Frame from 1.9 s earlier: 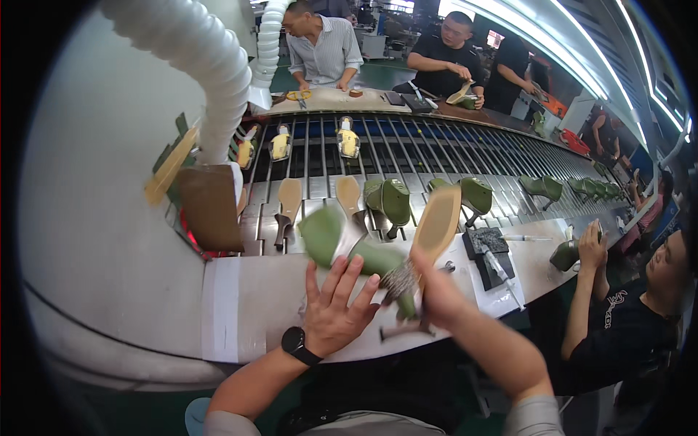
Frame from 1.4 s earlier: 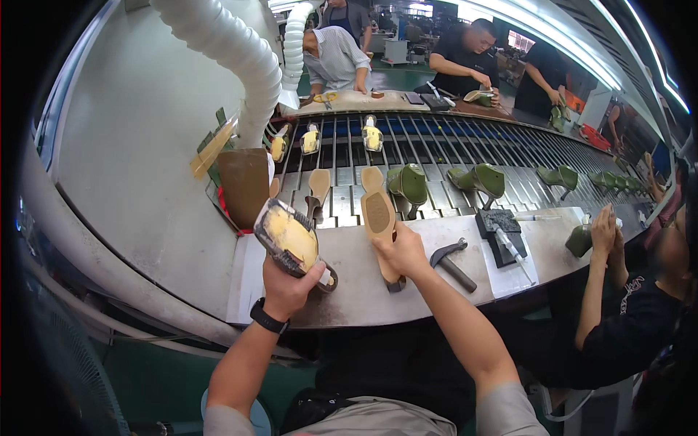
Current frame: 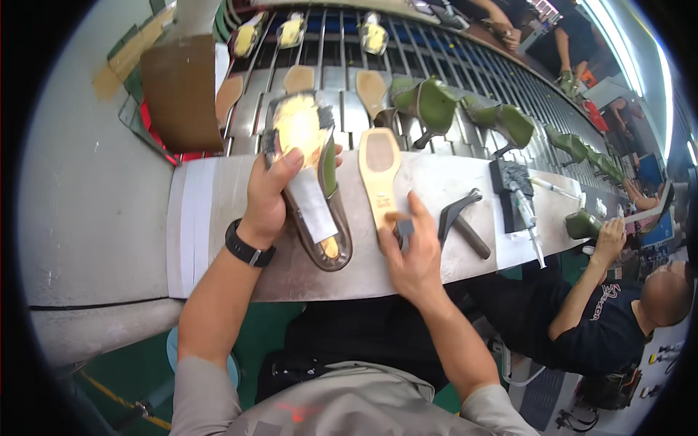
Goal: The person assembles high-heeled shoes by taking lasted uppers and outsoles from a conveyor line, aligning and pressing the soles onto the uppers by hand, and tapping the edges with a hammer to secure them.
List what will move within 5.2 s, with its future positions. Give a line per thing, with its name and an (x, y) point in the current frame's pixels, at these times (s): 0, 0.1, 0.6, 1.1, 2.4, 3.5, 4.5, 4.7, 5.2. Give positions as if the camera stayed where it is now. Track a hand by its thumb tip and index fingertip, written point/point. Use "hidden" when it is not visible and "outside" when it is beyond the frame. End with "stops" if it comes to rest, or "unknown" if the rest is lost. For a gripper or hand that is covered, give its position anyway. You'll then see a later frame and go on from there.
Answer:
tan outsole with metallic heel: (381, 185) (388, 203) (393, 274) (374, 275) (397, 329) (378, 336) (442, 257) (444, 258) (353, 350)
shoe upper on green last: (309, 174) (302, 176) (292, 181) (288, 198) (368, 251) (347, 277) (379, 260) (380, 272) (295, 308)
left hand: (286, 143)/(318, 131) (286, 145)/(316, 133) (275, 168)/(308, 138) (287, 214)/(303, 154) (375, 254)/(402, 179) (387, 326)/(404, 220) (410, 157)/(444, 132) (424, 224)/(444, 137) (293, 342)/(333, 267)
right hand: (384, 230)/(394, 212) (396, 261)/(399, 250) (374, 308)/(361, 297) (354, 316)/(348, 315) (397, 340)/(357, 333) (369, 350)/(343, 348) (454, 234)/(404, 241) (455, 235)/(409, 241) (378, 350)/(387, 342)

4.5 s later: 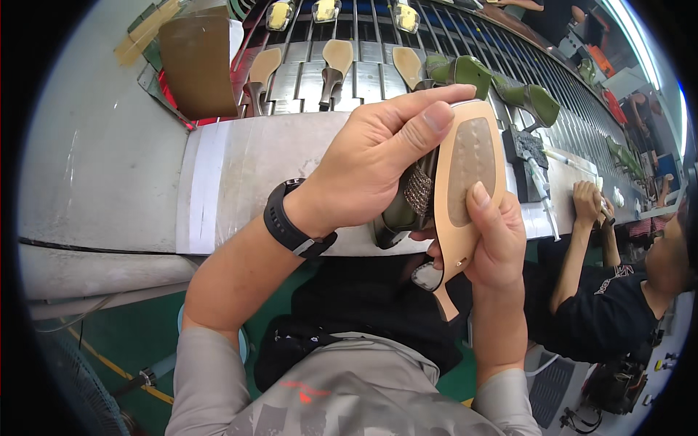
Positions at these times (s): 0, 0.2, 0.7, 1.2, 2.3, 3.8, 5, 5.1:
tan outsole with metallic heel: (467, 196) (468, 196) (389, 270) (331, 290) (358, 228) (378, 215) (358, 206) (382, 222)
shoe upper on green last: (412, 196) (413, 206) (339, 230) (340, 224) (365, 174) (353, 192) (336, 198) (357, 209)
left hand: (442, 105)/(467, 94) (453, 156)/(468, 96) (344, 244)/(381, 182) (302, 239)/(275, 202) (335, 227)/(346, 206) (356, 115)/(389, 147) (359, 103)/(376, 115) (376, 107)/(388, 120)
right hand: (476, 178)/(433, 184) (477, 180)/(437, 184) (409, 280)/(415, 278) (340, 297)/(358, 296) (376, 229)/(390, 217) (394, 208)/(386, 167) (397, 127)/(389, 126) (373, 135)/(400, 136)

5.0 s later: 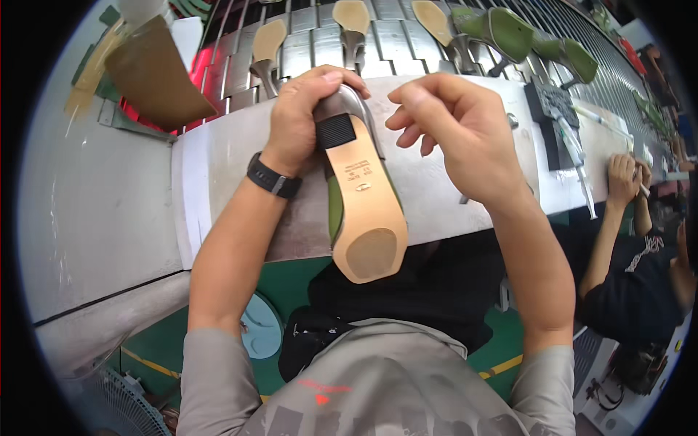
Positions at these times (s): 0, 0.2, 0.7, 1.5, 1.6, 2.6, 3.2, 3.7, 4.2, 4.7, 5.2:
tan outsole with metallic heel: (363, 196) (393, 216) (413, 186) (423, 199) (423, 200) (385, 150) (344, 215) (360, 206) (364, 206) (383, 196) (386, 232)
shoe upper on green last: (336, 191) (361, 203) (376, 195) (383, 201) (383, 201) (363, 185) (324, 184) (347, 173) (347, 168) (368, 165) (389, 158)
left hand: (345, 73)/(371, 83) (369, 74)/(387, 86) (388, 67)/(398, 89) (403, 78)/(403, 89) (403, 78)/(402, 88) (333, 160)/(299, 116) (351, 239)/(326, 184) (359, 222)/(340, 170) (363, 221)/(364, 171) (385, 242)/(374, 173) (396, 185)/(371, 163)
right hand: (394, 101)/(386, 99) (364, 117)/(403, 109) (389, 104)/(412, 98) (393, 142)/(395, 126) (395, 143)/(396, 125) (358, 164)/(379, 118) (346, 221)/(348, 170) (370, 200)/(368, 150) (376, 204)/(365, 152) (401, 183)/(394, 131) (420, 178)/(426, 167)

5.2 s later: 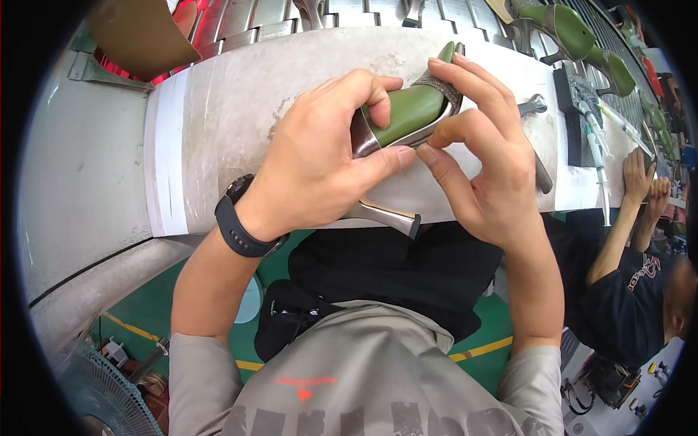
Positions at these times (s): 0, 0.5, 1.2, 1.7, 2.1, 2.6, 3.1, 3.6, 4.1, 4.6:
tan outsole with metallic heel: (382, 209) (400, 158) (444, 83) (444, 101) (446, 84) (441, 88) (447, 105) (411, 157) (409, 158) (404, 158)
shoe upper on green last: (395, 118) (400, 107) (407, 111) (411, 112) (423, 92) (420, 89) (426, 95) (403, 127) (413, 120) (411, 117)
black cobbler's hammer: (534, 136) (508, 129) (548, 97) (539, 65) (544, 118) (504, 195) (424, 258) (428, 242) (413, 258) (407, 249)
left hand: (400, 153)/(371, 122) (424, 112)/(415, 64) (429, 128)/(417, 67) (419, 129)/(417, 61) (413, 89)/(414, 62) (420, 84)/(413, 69) (419, 85)/(413, 69) (394, 95)/(391, 93) (398, 97)/(393, 95) (397, 91)/(393, 89)
right hand: (430, 147)/(442, 134) (525, 145)/(521, 110) (504, 94)/(481, 81) (494, 50)/(478, 48) (492, 119)/(480, 103) (447, 177)/(458, 134) (373, 227)/(395, 188) (389, 223)/(406, 186) (374, 236)/(383, 199) (386, 203)/(399, 171)

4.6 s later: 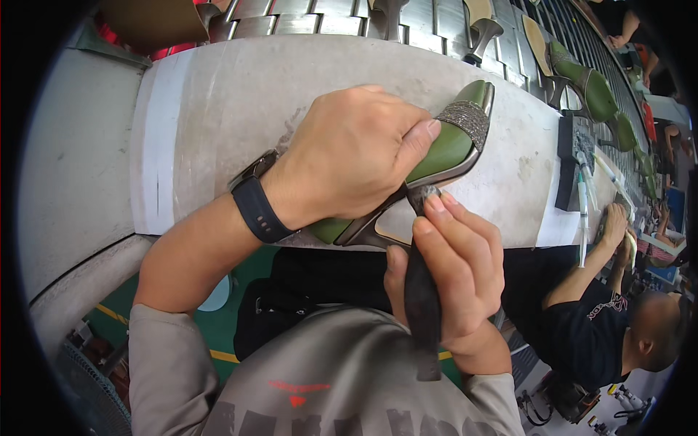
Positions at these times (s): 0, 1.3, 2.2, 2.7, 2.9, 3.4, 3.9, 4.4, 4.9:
tan outsole with metallic heel: (420, 191) (511, 156) (432, 184) (403, 160) (407, 157) (405, 172) (406, 165) (399, 151) (420, 175)
shoe upper on green last: (434, 153) (522, 155) (395, 225) (357, 164) (359, 161) (358, 164) (363, 165) (365, 160) (367, 161)
black cobbler's hammer: (423, 286) (512, 175) (565, 339) (429, 355) (440, 337) (501, 280) (508, 167) (502, 152) (487, 108)
left hand: (428, 125)/(420, 119) (528, 222)/(584, 60) (456, 306)/(533, 284) (411, 245)/(404, 200) (414, 248)/(402, 208) (394, 238)/(405, 221) (419, 261)/(415, 233) (418, 251)/(417, 222) (415, 244)/(425, 232)
right hand: (402, 236)/(426, 214) (521, 150)/(507, 140) (558, 410)/(551, 332) (398, 354)/(423, 334) (398, 332)/(425, 305) (459, 275)/(470, 236) (474, 147)/(457, 152) (534, 95)/(497, 108) (499, 38)/(468, 60)

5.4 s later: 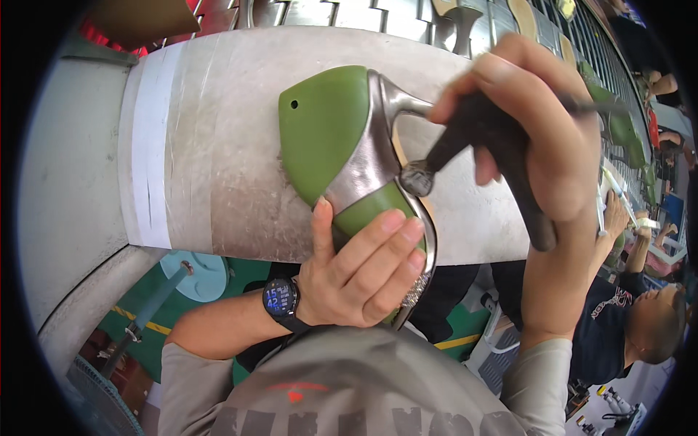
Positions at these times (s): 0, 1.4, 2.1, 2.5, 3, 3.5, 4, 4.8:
tan outsole with metallic heel: (404, 158) outside (396, 15) stops
shoe upper on green last: (351, 174) outside outside stops
black cobbler's hammer: (493, 129) (528, 155) stops
tan outsole with metallic heel: (568, 52) (568, 52) (588, 34) outside (628, 43) (398, 218) (420, 118) (412, 116)
shoe upper on green last: (566, 8) (566, 8) (566, 8) outside hidden (302, 152) (212, 24) (291, 65)
left hand: (404, 262)/(411, 256) (338, 195)/(318, 205) (308, 218)/(295, 218) (311, 226)/(298, 224) (319, 217)/(309, 211) (338, 253)/(274, 208) (97, 79)/(134, 14) unknown
right hand: (491, 52)/(470, 92) outside (593, 50)/(592, 53) (558, 2)/(576, 7) (616, 49)/(619, 56) (415, 184)/(359, 167) (471, 101)/(498, 88) (402, 193)/(421, 179)

